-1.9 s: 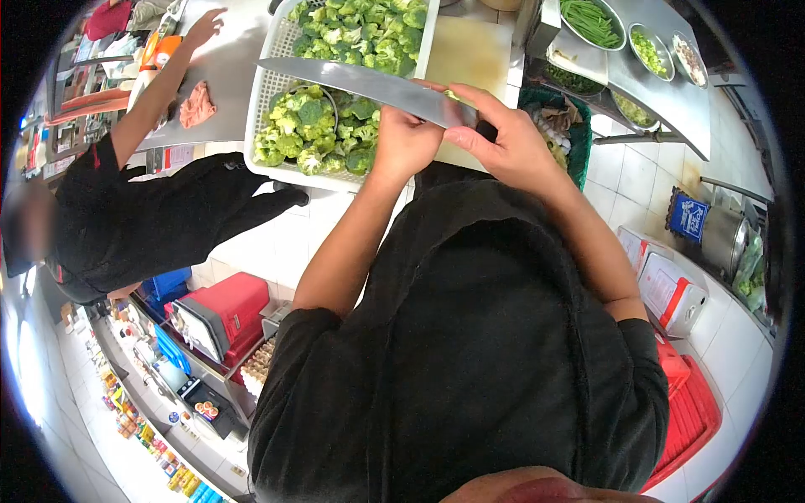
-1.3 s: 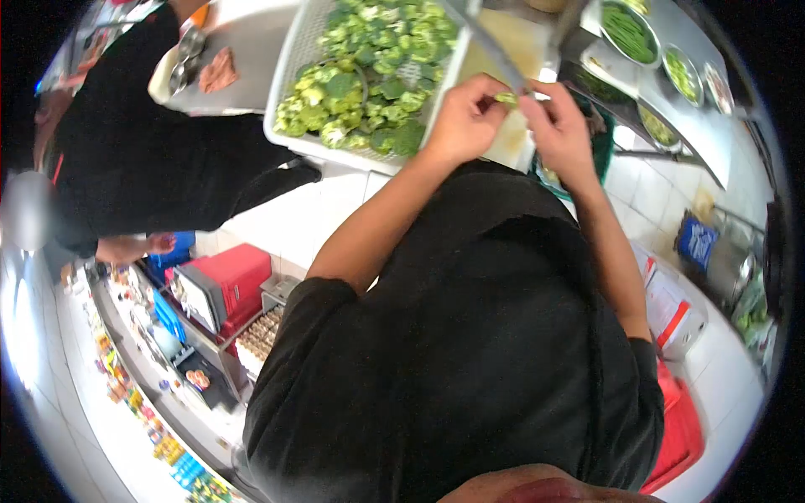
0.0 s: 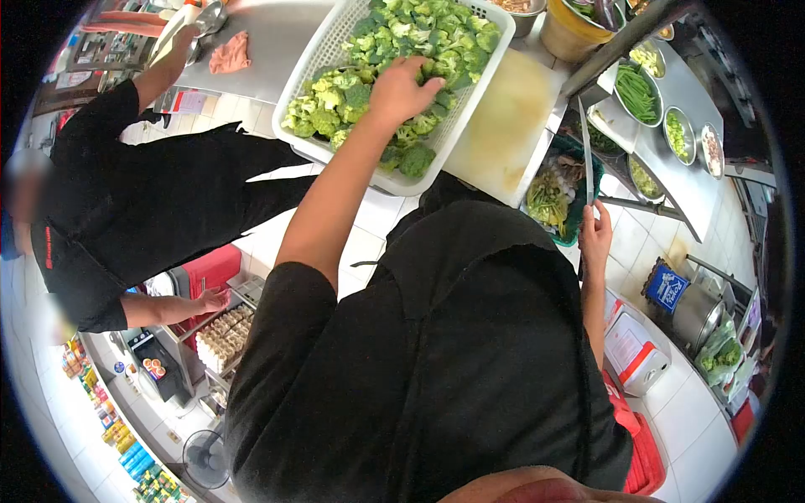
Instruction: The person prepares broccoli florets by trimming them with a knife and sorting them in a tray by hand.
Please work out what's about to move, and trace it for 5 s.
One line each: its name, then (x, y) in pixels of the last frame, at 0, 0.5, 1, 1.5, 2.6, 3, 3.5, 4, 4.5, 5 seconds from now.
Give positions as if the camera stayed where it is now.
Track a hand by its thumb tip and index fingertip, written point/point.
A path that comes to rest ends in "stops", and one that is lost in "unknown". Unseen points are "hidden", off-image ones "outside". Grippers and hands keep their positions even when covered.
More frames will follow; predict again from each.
large chef's knife with black handle: (589, 180) (587, 170) (488, 94) (448, 106) (566, 112) (593, 185) (575, 194) (580, 202) (580, 200) (585, 176)
broccoli floret: hidden (427, 73) (455, 93) (487, 111) (481, 116) (357, 94) hidden hidden hidden hidden
left hand: (440, 84)/(422, 61) (435, 76)/(426, 70) (443, 91)/(440, 85) (481, 122)/(476, 110) (478, 122)/(478, 106) (364, 100)/(360, 83) (389, 143)/(400, 128) (424, 118)/(431, 102) (434, 118)/(439, 106) (433, 91)/(433, 82)
right hand: (587, 208)/(591, 202) (583, 211)/(586, 200) (524, 157)/(530, 125) (486, 154)/(500, 109) (575, 173)/(586, 160) (590, 209)/(594, 219) (575, 213)/(578, 211) (577, 220)/(581, 219) (575, 222)/(579, 219) (581, 212)/(586, 200)

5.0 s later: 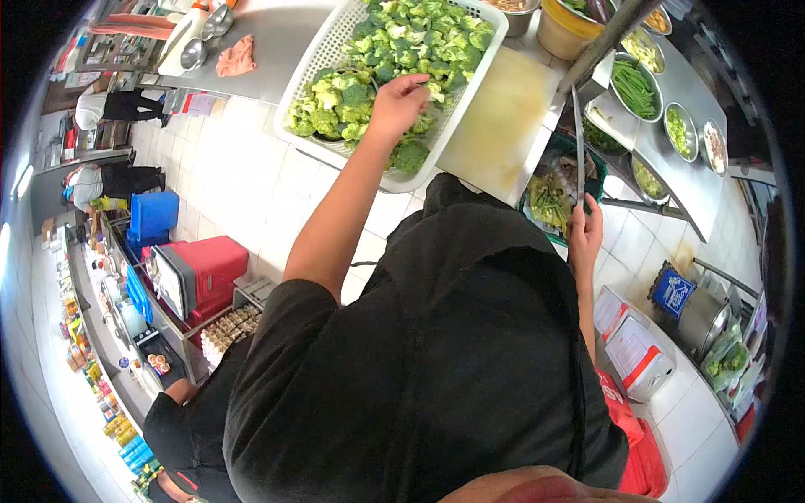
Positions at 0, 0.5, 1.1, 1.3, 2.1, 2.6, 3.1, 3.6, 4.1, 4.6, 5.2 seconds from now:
large chef's knife with black handle: (581, 172) (453, 98) (451, 101) (468, 88) (596, 186) (576, 177) (561, 150) (453, 84) (451, 85) (506, 85) (589, 178)
broccoli floret: (431, 89) (455, 97) (496, 129) (504, 135) hidden hidden hidden hidden hidden hidden hidden
broccoli floret: hidden hidden hidden hidden hidden hidden (439, 87) (490, 120) (503, 122) (512, 137) hidden
left hand: (426, 89)/(427, 81) (451, 103)/(458, 92) (479, 128)/(482, 115) (488, 127)/(489, 120) (390, 132)/(388, 118) (444, 107)/(437, 94) (433, 91)/(432, 78) (475, 126)/(479, 112) (482, 131)/(488, 120) (500, 137)/(504, 125) (391, 136)/(398, 126)
right hand: (578, 208)/(583, 196) (502, 158)/(511, 121) (484, 153)/(495, 125) (499, 145)/(507, 128) (593, 209)/(600, 200) (574, 207)/(578, 197) (565, 193)/(567, 176) (504, 146)/(503, 109) (502, 151)/(507, 123) (525, 135)/(532, 123) (591, 201)/(591, 204)

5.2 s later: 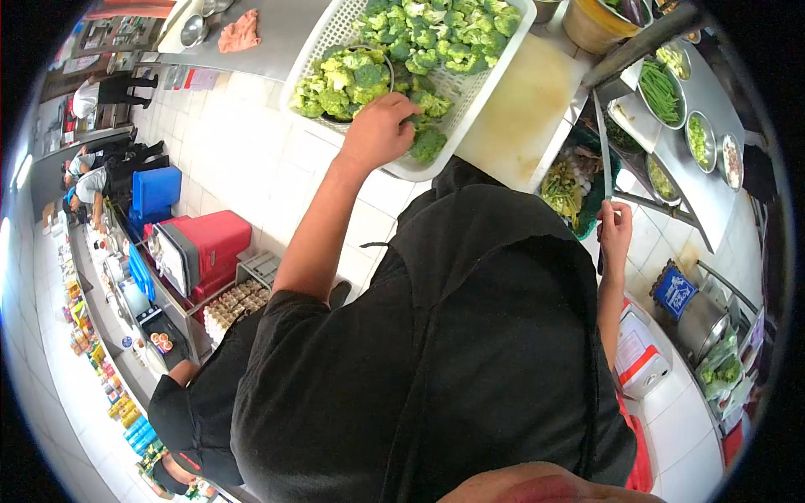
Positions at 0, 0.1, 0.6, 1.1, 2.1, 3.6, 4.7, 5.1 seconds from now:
large chef's knife with black handle: (608, 179) (600, 179) (592, 177) (596, 180) (475, 78) (616, 177) (590, 170) (576, 144)
broccoli floret: hidden hidden hidden (407, 52) (527, 114) (401, 134) hidden hidden
left hand: (407, 123)/(415, 112) (413, 117)/(420, 105) (438, 65)/(428, 49) (412, 57)/(401, 42) (499, 120)/(507, 101) (405, 139)/(409, 119) (436, 69)/(419, 55) (438, 68)/(419, 54)
right hand: (607, 202)/(607, 205) (602, 205)/(603, 204) (592, 200)/(592, 195) (593, 209)/(592, 203) (526, 154)/(532, 114) (612, 200)/(611, 205) (587, 206)/(588, 196) (577, 186)/(579, 172)

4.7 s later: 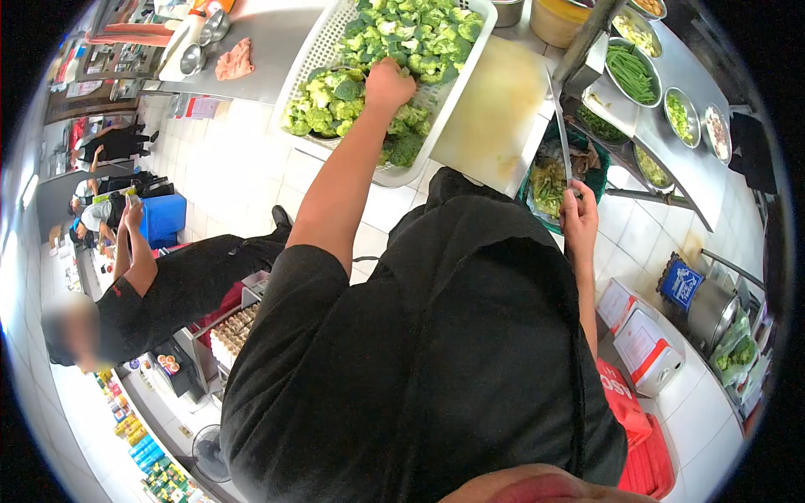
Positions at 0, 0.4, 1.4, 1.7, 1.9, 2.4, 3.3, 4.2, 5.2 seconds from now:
large chef's knife with black handle: (566, 157) (547, 132) (430, 88) (435, 86) (440, 79) (552, 100) (588, 169) (576, 182) (400, 62)
broccoli floret: (404, 72) (407, 70) (480, 104) (485, 104) (488, 105) (486, 118) (382, 152) (383, 152) hidden
left hand: (411, 81)/(395, 70) (413, 80)/(395, 69) (474, 126)/(467, 102) (479, 126)/(472, 101) (484, 126)/(475, 105) (477, 126)/(474, 103) (377, 168)/(374, 147) (426, 78)/(434, 66) (431, 88)/(431, 74)
right hand: (567, 193)/(569, 184) (552, 172)/(554, 160) (470, 138)/(488, 99) (475, 137)/(493, 103) (478, 133)/(495, 105) (558, 114)/(544, 108) (588, 192)/(590, 189) (571, 212)/(578, 204) (440, 124)/(461, 90)

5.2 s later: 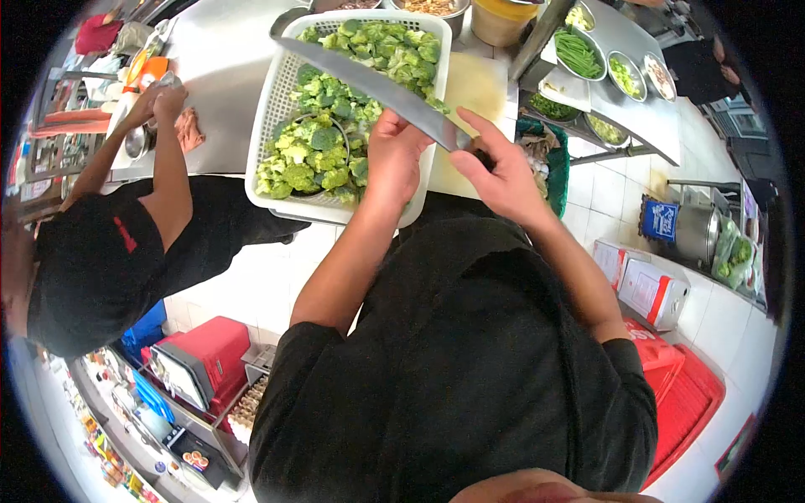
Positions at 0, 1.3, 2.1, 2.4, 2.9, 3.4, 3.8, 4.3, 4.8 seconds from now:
large chef's knife with black handle: (396, 98) (396, 97) (578, 151) (584, 156) (558, 155) (536, 128) (525, 110) (504, 110) (461, 109)
broccoli floret: (434, 104) (440, 139) (344, 187) (338, 184) hidden hidden hidden hidden hidden
broccoli floret: hidden hidden hidden hidden hidden (394, 104) (381, 110) (373, 121) (416, 132)
left hand: (427, 120)/(422, 105) (422, 139)/(416, 133) (347, 195)/(345, 180) (345, 192)/(342, 179) (402, 117)/(393, 101) (390, 112)/(389, 103) (375, 113)/(369, 108) (353, 123)/(355, 123) (405, 142)/(404, 126)
right hand: (455, 156)/(460, 117) (425, 149)/(438, 130) (578, 167)/(577, 163) (581, 173)/(582, 166) (561, 185)/(562, 171) (546, 163)/(542, 146) (540, 143)/(530, 127) (518, 133)/(504, 118) (490, 143)/(474, 125)

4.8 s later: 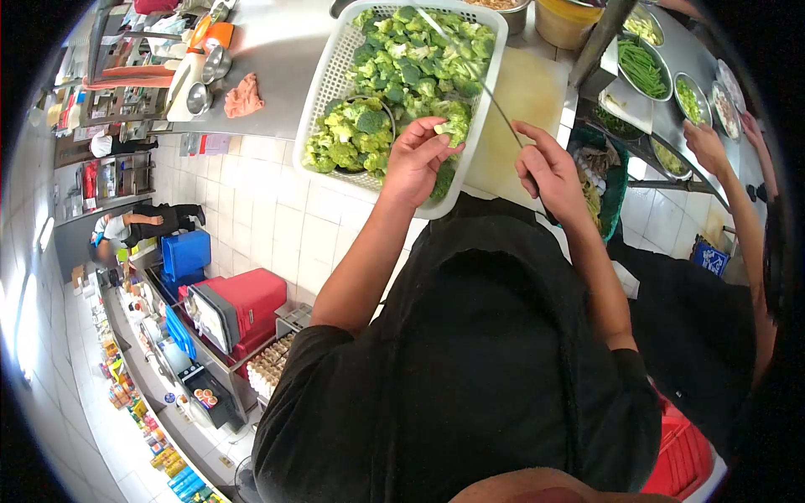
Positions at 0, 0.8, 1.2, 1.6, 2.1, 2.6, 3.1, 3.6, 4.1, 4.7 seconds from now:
large chef's knife with black handle: (499, 111) (484, 128) (502, 116) (585, 117) (626, 173) (612, 194) (593, 191) (611, 172) (549, 95) (555, 108)
broccoli floret: (453, 128) (535, 147) (552, 150) (523, 155) (345, 158) (341, 155) hidden hidden hidden hidden
broccoli floret: hidden hidden hidden hidden hidden hidden hidden (434, 98) (466, 114) (519, 156)
left hand: (441, 137)/(442, 121) (522, 157)/(526, 143) (532, 154)/(538, 152) (513, 153)/(516, 145) (354, 179)/(356, 168) (352, 176)/(349, 166) (436, 115)/(440, 98) (423, 105)/(421, 97) (453, 121)/(446, 114) (502, 168)/(503, 147)
right hand: (524, 151)/(513, 129) (536, 191)/(543, 144) (545, 182)/(553, 145) (585, 156)/(585, 136) (625, 204)/(625, 209) (611, 215)/(609, 213) (601, 212)/(606, 200) (601, 203)/(604, 189) (540, 139)/(544, 107) (537, 148)/(542, 109)

